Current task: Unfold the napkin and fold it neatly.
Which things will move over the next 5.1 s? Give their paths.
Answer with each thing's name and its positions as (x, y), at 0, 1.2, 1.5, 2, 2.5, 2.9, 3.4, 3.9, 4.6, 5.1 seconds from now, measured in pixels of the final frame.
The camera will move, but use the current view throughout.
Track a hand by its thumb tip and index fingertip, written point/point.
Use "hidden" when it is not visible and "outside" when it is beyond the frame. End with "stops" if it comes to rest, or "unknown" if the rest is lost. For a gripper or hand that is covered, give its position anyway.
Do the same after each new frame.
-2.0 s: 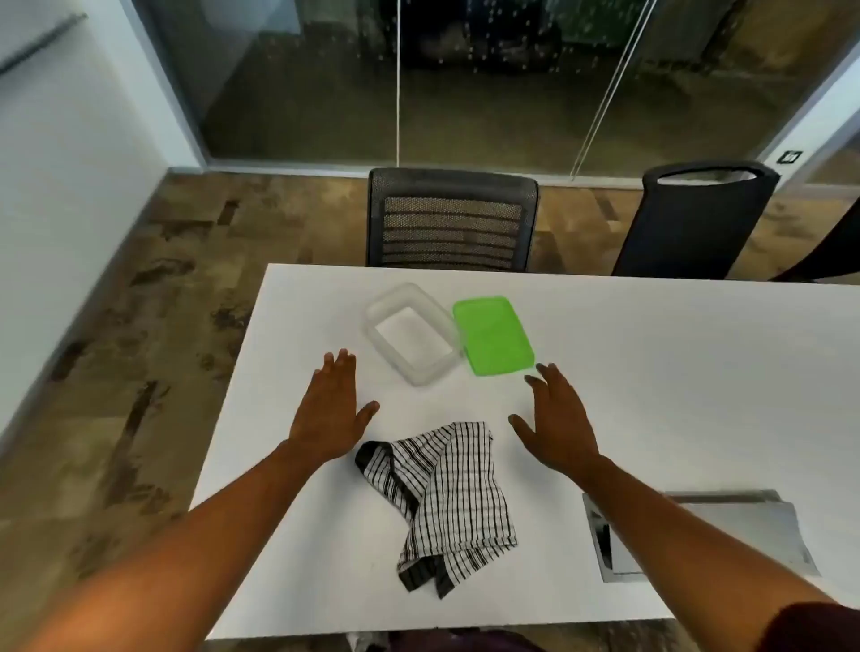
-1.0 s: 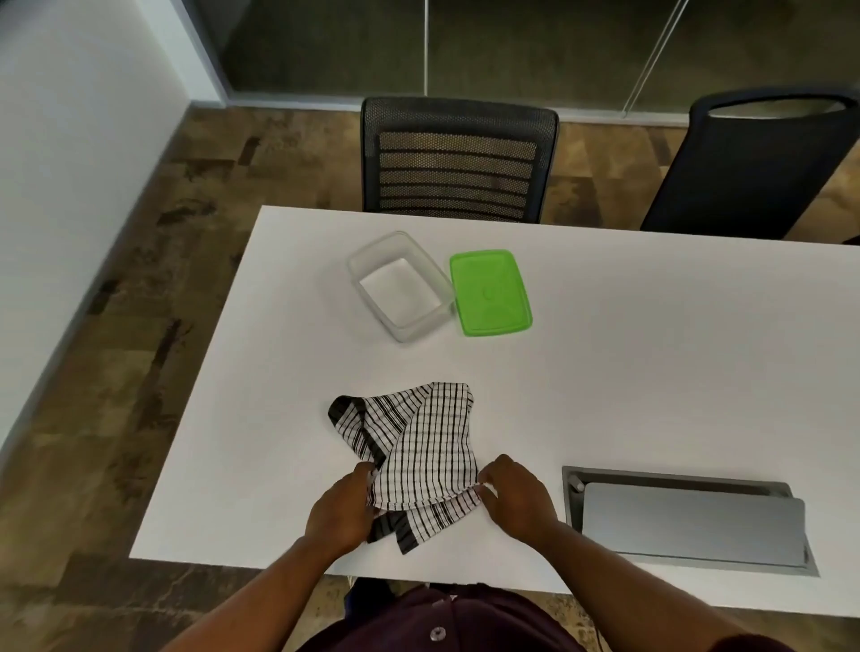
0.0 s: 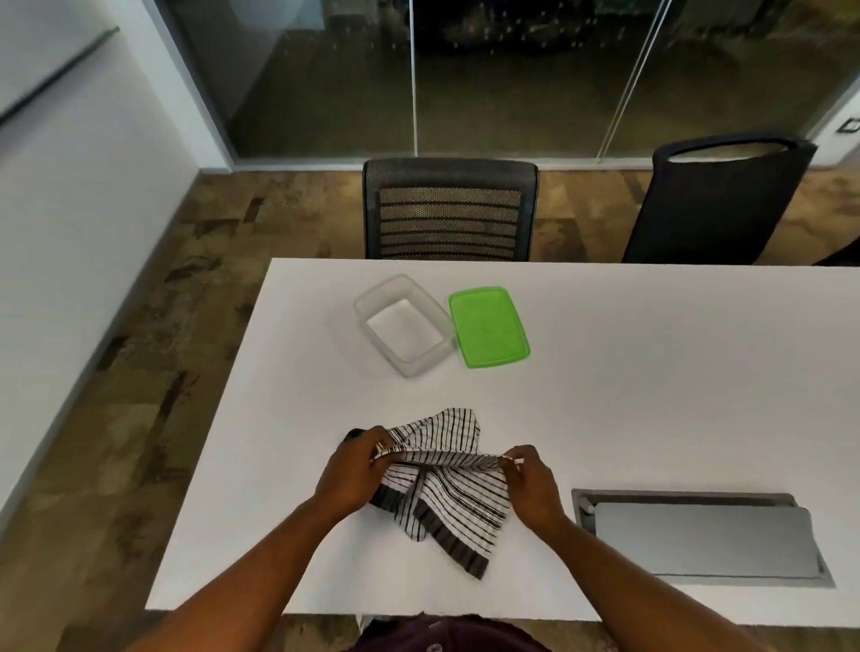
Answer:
black and white checked napkin: (441, 484) (373, 416) (376, 393) (383, 405) (427, 396) (430, 399) (425, 395) (390, 370) (392, 342) (406, 328)
left hand: (398, 450)/(393, 453) (275, 314)/(293, 323) (247, 285)/(270, 290) (290, 246)/(300, 250) (422, 288)/(429, 272) (423, 296)/(431, 272) (426, 288)/(436, 269) (420, 257)/(410, 246) (369, 227)/(360, 218) (327, 213)/(324, 201)
right hand: (506, 463)/(507, 460) (522, 372)/(528, 373) (533, 346)/(559, 322) (528, 280)/(502, 289) (441, 298)/(435, 300) (436, 307)/(435, 292) (435, 288)/(435, 286) (388, 369)/(420, 340) (475, 331)/(497, 319) (519, 259)/(521, 245)

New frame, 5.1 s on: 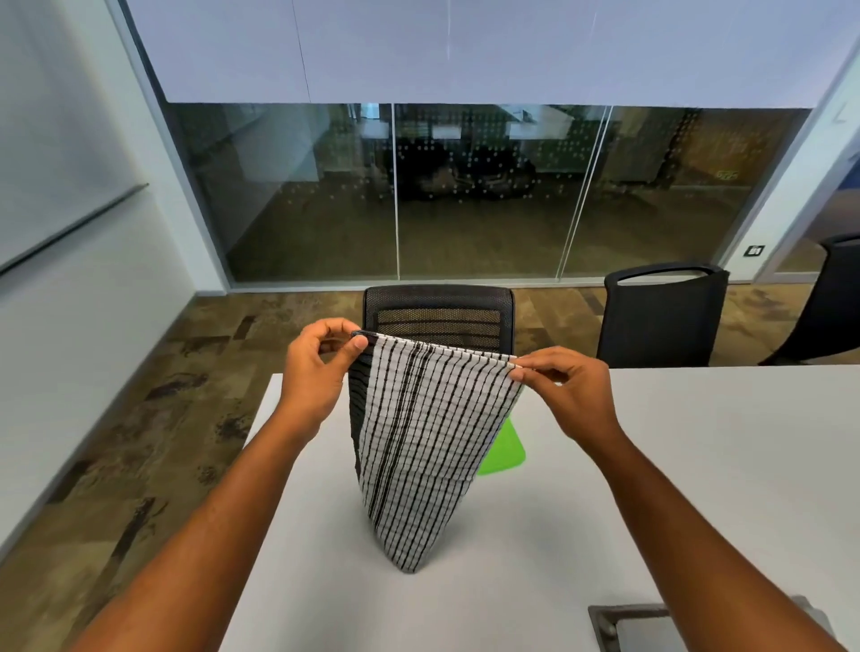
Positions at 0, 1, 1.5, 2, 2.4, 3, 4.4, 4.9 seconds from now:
black and white checked napkin: (425, 437) (436, 433) (389, 465) (413, 457) (418, 444) (421, 418) (438, 421) (435, 421)
left hand: (360, 342)/(359, 333) (375, 351)/(371, 324) (419, 360)/(396, 314) (412, 383)/(412, 383) (373, 425)/(375, 436) (312, 436)/(316, 428) (307, 480)/(310, 468) (280, 439)/(285, 442)
right hand: (517, 373)/(517, 362) (545, 338)/(555, 331) (419, 354)/(423, 325) (432, 326)/(424, 324) (477, 301)/(470, 302) (523, 294)/(519, 294) (551, 301)/(547, 303) (564, 320)/(559, 322)

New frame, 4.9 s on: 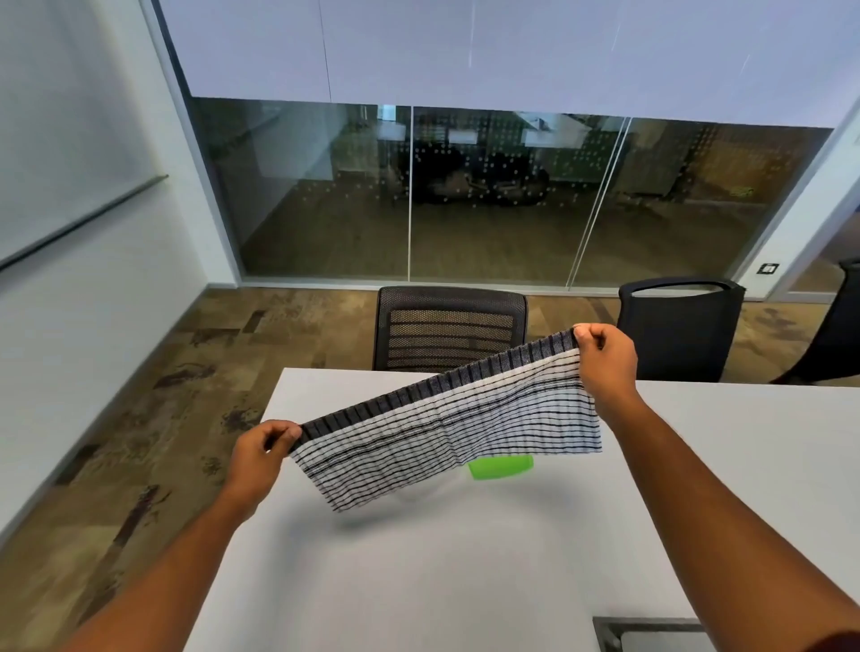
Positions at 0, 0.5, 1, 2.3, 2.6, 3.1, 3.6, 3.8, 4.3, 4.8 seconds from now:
black and white checked napkin: (450, 422) (437, 451) (419, 478) (413, 489) (406, 487) (412, 468) (400, 486) (409, 483) (414, 482) (420, 473)
left hand: (296, 432)/(300, 435) (341, 390)/(337, 401) (415, 399)/(421, 399) (409, 422)/(420, 405) (399, 413)/(417, 408) (374, 405)/(389, 404) (380, 411)/(397, 410) (374, 418)/(390, 418) (379, 423)/(395, 423) (359, 441)/(374, 430)
right hand: (583, 328)/(578, 330) (530, 355)/(530, 358) (435, 403)/(438, 395) (478, 437)/(459, 411) (450, 498)/(439, 471) (463, 466)/(457, 448) (440, 501)/(440, 491) (458, 493)/(455, 490) (453, 485)/(464, 475) (500, 456)/(490, 452)

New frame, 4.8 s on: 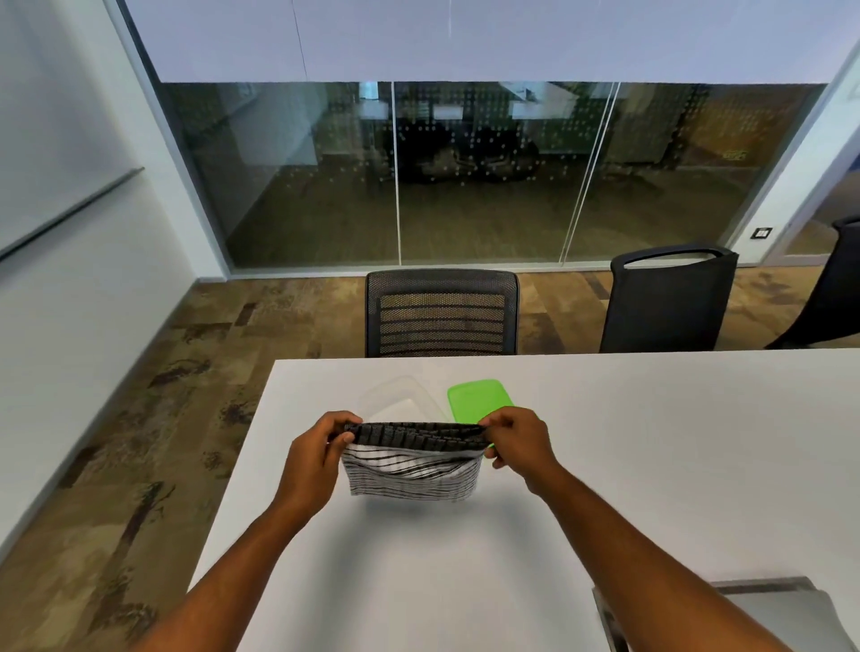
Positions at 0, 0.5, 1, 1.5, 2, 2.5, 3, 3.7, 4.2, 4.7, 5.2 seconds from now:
black and white checked napkin: (413, 460) (421, 462) (432, 444) (463, 463) (432, 484) (443, 433) (428, 457) (461, 478) (450, 470) (449, 451) (449, 441)
left hand: (349, 431)/(363, 420) (345, 431)/(359, 422) (342, 423)/(353, 413) (443, 419)/(438, 385) (415, 398)/(423, 397) (368, 386)/(377, 389) (346, 394)/(354, 410) (406, 479)/(405, 445) (392, 462)/(390, 431) (382, 438)/(388, 428) (375, 404)/(402, 413)
right hand: (494, 438)/(483, 435) (494, 414)/(483, 407) (484, 393)/(481, 392) (441, 410)/(439, 404) (471, 452)/(474, 441) (515, 399)/(508, 405) (486, 439)/(474, 427) (507, 426)/(497, 422) (499, 444)/(498, 428) (505, 438)/(505, 430) (514, 399)/(495, 406)

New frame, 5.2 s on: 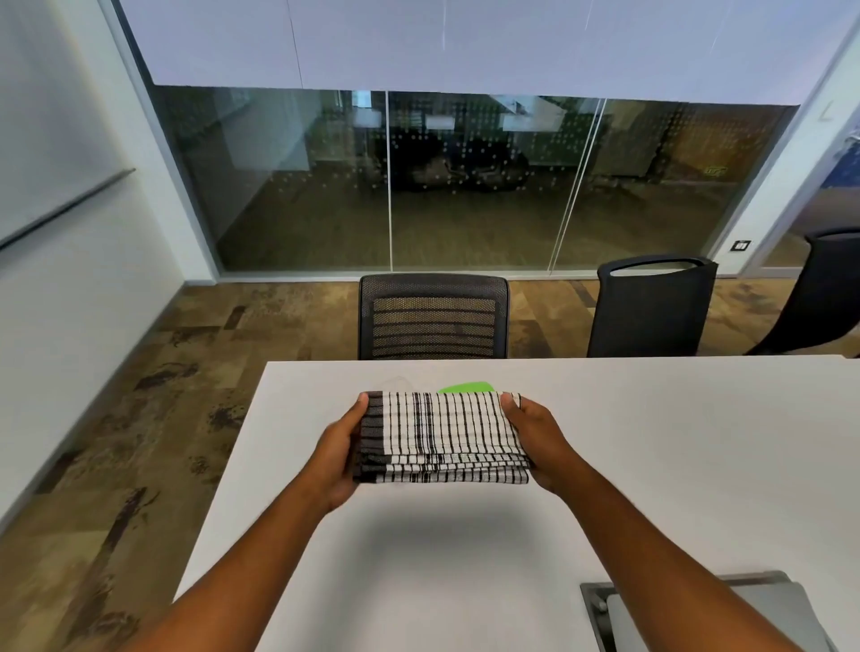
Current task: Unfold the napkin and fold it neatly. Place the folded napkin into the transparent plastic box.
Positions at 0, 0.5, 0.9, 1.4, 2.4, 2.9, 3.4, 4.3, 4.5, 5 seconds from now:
black and white checked napkin: (442, 437) (441, 467) (438, 452) (442, 462) (420, 443) (411, 456) (428, 453) (420, 420) (426, 418) (416, 418)
left hand: (370, 400)/(397, 410) (382, 450)/(402, 452) (402, 433)/(411, 429) (425, 449)/(429, 469) (396, 425)/(433, 430) (396, 428)/(424, 434) (414, 433)/(409, 417) (422, 441)/(395, 409) (412, 419)/(385, 396) (369, 381)/(360, 371)
right hand: (505, 396)/(486, 404) (487, 454)/(470, 454) (478, 430)/(460, 427) (475, 400)/(466, 399) (442, 483)/(406, 449) (438, 458)/(429, 445) (449, 429)/(437, 433) (432, 428)/(432, 424) (439, 422)/(439, 417) (428, 422)/(428, 417)

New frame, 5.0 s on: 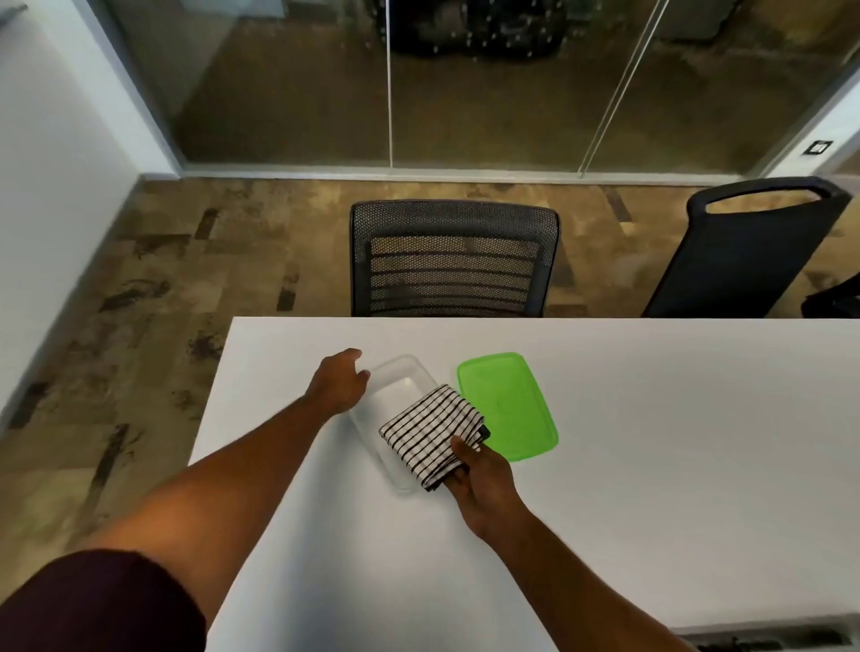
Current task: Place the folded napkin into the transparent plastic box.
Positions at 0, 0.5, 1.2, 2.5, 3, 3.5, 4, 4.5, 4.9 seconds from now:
black and white checked napkin: (433, 436) (428, 443) (440, 578) (422, 635) (414, 643) (408, 639) (421, 638) stops
transparent plastic box: (400, 414) (406, 417) (429, 579) (451, 636) (452, 644) stops
left hand: (367, 370)/(355, 350) (358, 395)/(361, 390) (357, 596)/(358, 582) (375, 651)/outside outside/(362, 599) outside/(373, 598) (365, 638)/(367, 591) (394, 567)/(411, 533) (450, 476)/(455, 469)
right hand: (450, 445)/(449, 430) (445, 450)/(446, 433) (463, 567)/(454, 555) (467, 631)/(438, 614) outside/(419, 608) outside/(413, 584) (462, 619)/(455, 599) (526, 541)/(515, 531) (536, 475)/(537, 464)

